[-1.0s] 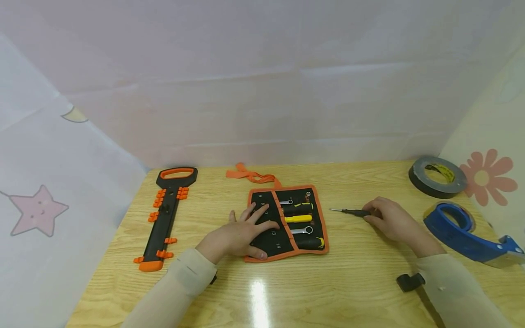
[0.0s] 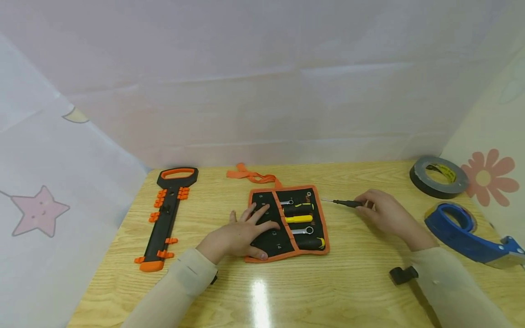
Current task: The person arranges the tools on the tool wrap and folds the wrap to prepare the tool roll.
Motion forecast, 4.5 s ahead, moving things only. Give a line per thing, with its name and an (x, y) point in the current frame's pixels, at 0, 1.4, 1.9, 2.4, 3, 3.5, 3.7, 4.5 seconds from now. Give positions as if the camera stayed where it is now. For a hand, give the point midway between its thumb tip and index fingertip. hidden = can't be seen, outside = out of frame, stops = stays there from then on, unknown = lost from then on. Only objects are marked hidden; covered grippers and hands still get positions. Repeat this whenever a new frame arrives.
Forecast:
small black screwdriver: (345, 203) (306, 193) (299, 193) (295, 193) (289, 193) (285, 193) stops
right hand: (349, 206) (309, 196) (304, 195) (298, 193) (290, 194) (285, 197) stops

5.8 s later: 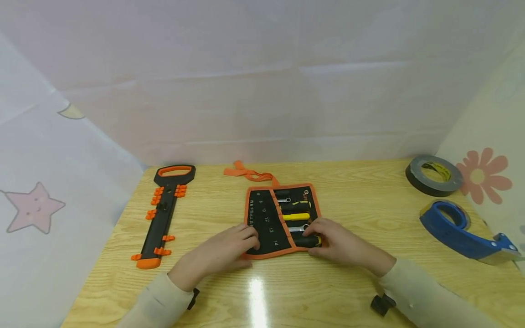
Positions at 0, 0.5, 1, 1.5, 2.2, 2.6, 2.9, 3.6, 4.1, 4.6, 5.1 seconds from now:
black tool wrap with orange trim: (284, 220) (283, 218) (283, 215) (283, 214) (282, 212) (282, 211) stops
left hand: (249, 258) (248, 247) (247, 236) (248, 229) (248, 225) (249, 224) (248, 223) (249, 225) (249, 219) (249, 216) (248, 211)
right hand: (299, 245) (300, 246) (300, 238) (300, 232) (299, 220) (297, 228) (296, 225) (297, 217) (298, 215) (299, 211) (297, 206)

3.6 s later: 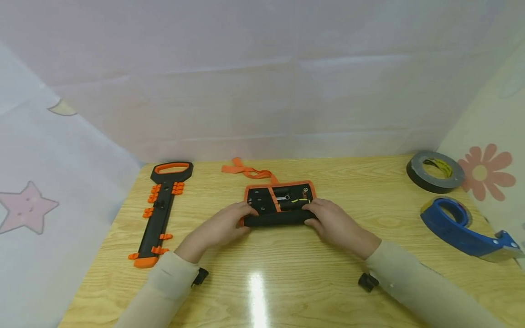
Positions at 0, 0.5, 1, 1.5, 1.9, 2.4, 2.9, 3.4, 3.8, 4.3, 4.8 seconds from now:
black tool wrap with orange trim: (280, 206) (281, 205) (282, 206) (281, 205) (279, 204) (279, 203) (277, 202) (276, 199) (276, 194) stops
left hand: (248, 223) (248, 217) (247, 214) (247, 209) (246, 204) (246, 203) (244, 202) (250, 201) (248, 191) stops
right hand: (297, 215) (297, 213) (299, 209) (296, 204) (293, 200) (296, 197) (293, 191) (292, 187) (292, 182) (289, 179) (293, 188)

